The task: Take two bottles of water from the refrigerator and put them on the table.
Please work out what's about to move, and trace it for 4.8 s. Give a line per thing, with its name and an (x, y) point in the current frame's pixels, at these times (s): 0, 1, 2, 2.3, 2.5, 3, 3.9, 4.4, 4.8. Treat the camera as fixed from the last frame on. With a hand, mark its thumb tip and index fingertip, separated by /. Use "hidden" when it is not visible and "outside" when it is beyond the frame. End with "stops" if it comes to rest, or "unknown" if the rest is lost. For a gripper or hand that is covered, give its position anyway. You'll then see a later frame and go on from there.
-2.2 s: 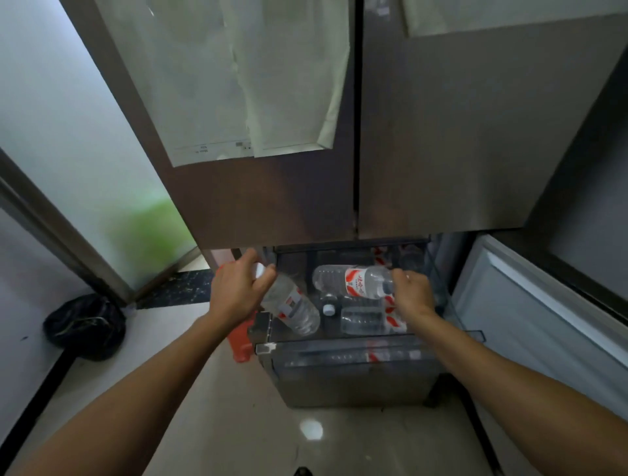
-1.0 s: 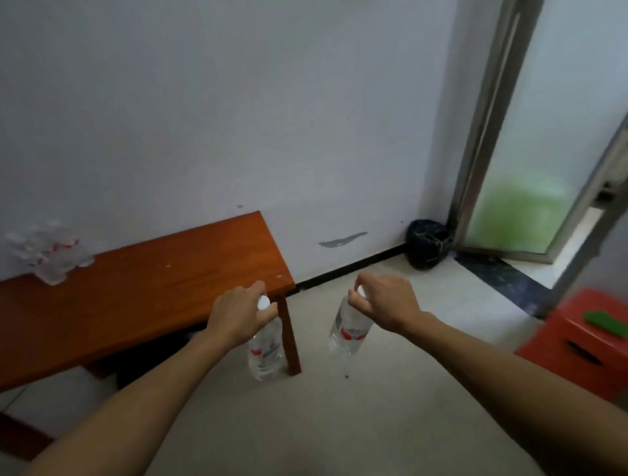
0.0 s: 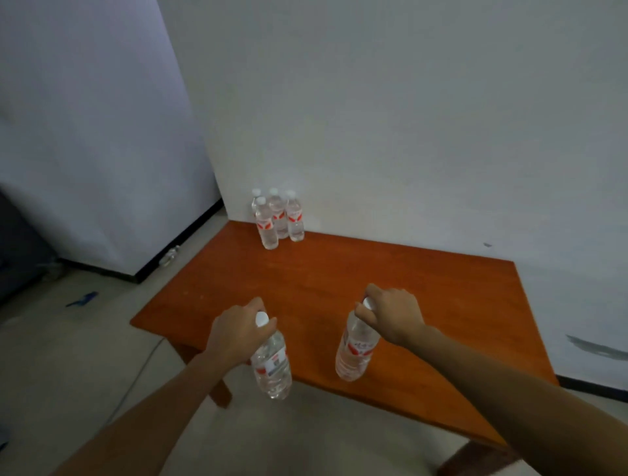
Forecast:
clear water bottle with red label: (271, 361) (274, 219) (277, 213) (277, 213) (277, 213) hidden hidden hidden hidden
clear water bottle with red label: (358, 343) (304, 213) (293, 208) (286, 206) (286, 206) hidden hidden hidden hidden
left hand: (275, 316)/(262, 319) (278, 203)/(277, 202) (272, 196)/(274, 192) (273, 209)/(275, 208) (292, 228)/(295, 226) (450, 370)/(454, 366) unknown
right hand: (353, 300)/(367, 297) (305, 202)/(314, 201) (296, 204)/(303, 197) (306, 216)/(316, 209) (324, 235)/(334, 228) (509, 452)/(541, 455) unknown

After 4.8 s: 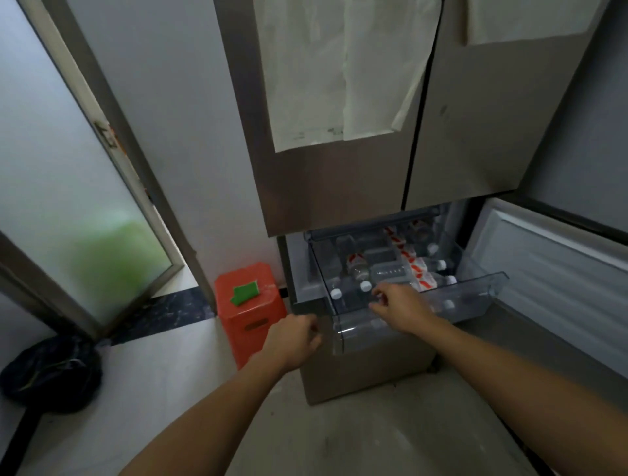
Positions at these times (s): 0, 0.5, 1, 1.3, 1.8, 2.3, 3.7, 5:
clear water bottle with red label: hidden hidden (338, 257) (370, 263) (360, 269) (297, 274) (316, 316) hidden
clear water bottle with red label: (332, 277) (332, 277) (332, 277) (332, 277) (332, 277) (332, 277) (362, 244) hidden
left hand: (320, 334)/(316, 332) (300, 290)/(297, 290) (303, 292)/(299, 294) (337, 275)/(333, 278) (316, 250)/(321, 261) (256, 242)/(253, 259) (300, 276)/(288, 286) unknown
right hand: (370, 305)/(371, 293) (323, 262)/(338, 268) (331, 256)/(342, 262) (380, 261)/(383, 268) (395, 271)/(377, 272) (345, 278)/(347, 282) (352, 226)/(356, 221) unknown

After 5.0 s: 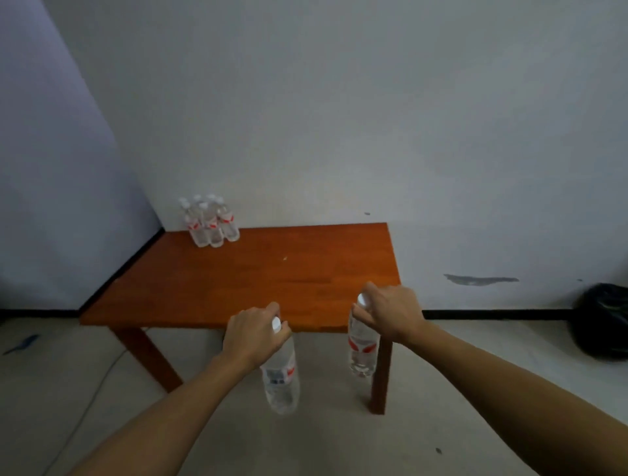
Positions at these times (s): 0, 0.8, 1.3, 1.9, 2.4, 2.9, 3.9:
clear water bottle with red label: (281, 371) (197, 257) (201, 219) (217, 215) (210, 211) (210, 211) hidden
clear water bottle with red label: (363, 341) (248, 239) (230, 209) (228, 202) (223, 203) (223, 203) hidden
left hand: (290, 319)/(277, 323) (202, 235)/(194, 237) (206, 206)/(202, 205) (221, 207)/(220, 204) (210, 207)/(211, 204) (223, 211)/(225, 210) (395, 442)/(407, 435)
right hand: (348, 302)/(368, 300) (245, 227)/(256, 226) (234, 201)/(244, 201) (231, 204)/(236, 202) (230, 207)/(235, 200) (246, 214)/(256, 210) outside

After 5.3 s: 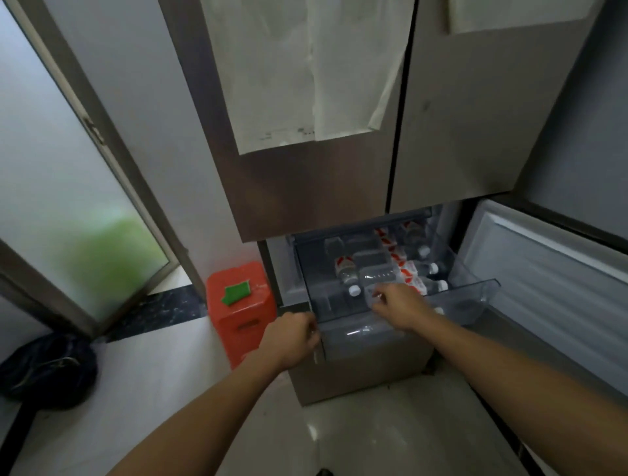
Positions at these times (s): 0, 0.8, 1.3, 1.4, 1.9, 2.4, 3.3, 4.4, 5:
clear water bottle with red label: (346, 272) (338, 276) (330, 290) (329, 291) (329, 273) (347, 268) (334, 285) (345, 290) (289, 294)
clear water bottle with red label: (404, 288) (404, 288) (404, 288) (404, 288) (404, 288) (404, 288) (377, 306) (381, 272) (345, 277)
left hand: (319, 332)/(314, 332) (307, 307)/(303, 307) (296, 307)/(289, 308) (295, 313)/(288, 315) (316, 266)/(308, 274) (329, 244)/(317, 253) (316, 262)/(306, 268) (332, 265)/(322, 269) (259, 261)/(239, 274)
right hand: (371, 305)/(371, 300) (330, 265)/(338, 260) (331, 280)/(317, 272) (331, 282)/(317, 276) (333, 290)/(325, 274) (373, 289)/(363, 278) (385, 314)/(376, 305) (399, 262)/(397, 255) (326, 238)/(334, 228)

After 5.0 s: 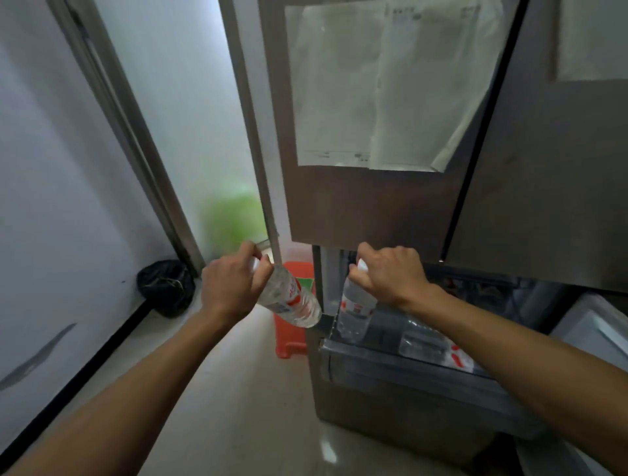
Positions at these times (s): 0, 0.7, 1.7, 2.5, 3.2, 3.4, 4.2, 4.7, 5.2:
clear water bottle with red label: (289, 296) outside hidden hidden hidden hidden hidden hidden hidden
clear water bottle with red label: (357, 306) outside hidden hidden hidden hidden hidden hidden hidden
left hand: (268, 257)/(257, 262) outside unknown
right hand: (348, 261)/(364, 255) outside unknown

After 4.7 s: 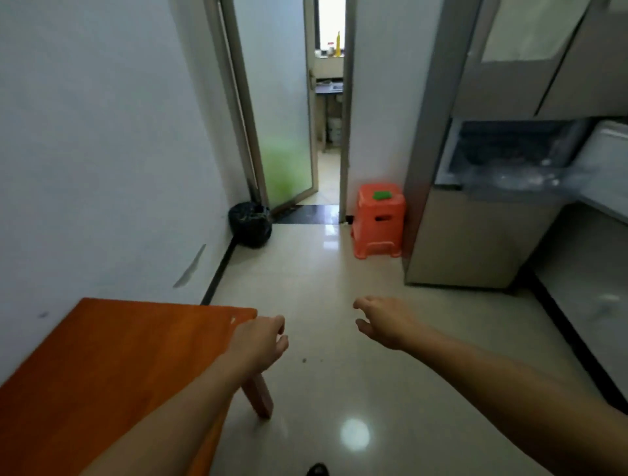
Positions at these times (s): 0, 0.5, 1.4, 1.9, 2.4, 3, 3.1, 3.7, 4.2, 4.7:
clear water bottle with red label: hidden hidden (545, 154) (545, 154) (545, 154) (545, 154) (545, 154) (554, 149) (570, 146) (588, 141)
clear water bottle with red label: hidden hidden (532, 177) (532, 177) (532, 177) (532, 177) (532, 177) (532, 177) (532, 177) (516, 191)
left hand: (291, 331)/(283, 329) (416, 229)/(411, 228) (506, 167)/(504, 159) (501, 176)/(496, 175) (503, 175)/(500, 175) (521, 158)/(512, 169) (516, 157)/(508, 166) (507, 160)/(499, 167) (544, 165)/(540, 165) (556, 187)/(558, 183)
right hand: (355, 319)/(354, 304) (489, 245)/(493, 238) (558, 168)/(560, 158) (560, 172)/(554, 173) (564, 171)/(558, 171) (549, 157)/(552, 164) (543, 158)/(547, 167) (562, 147)/(557, 158) (609, 133)/(601, 143) outside/(622, 140)

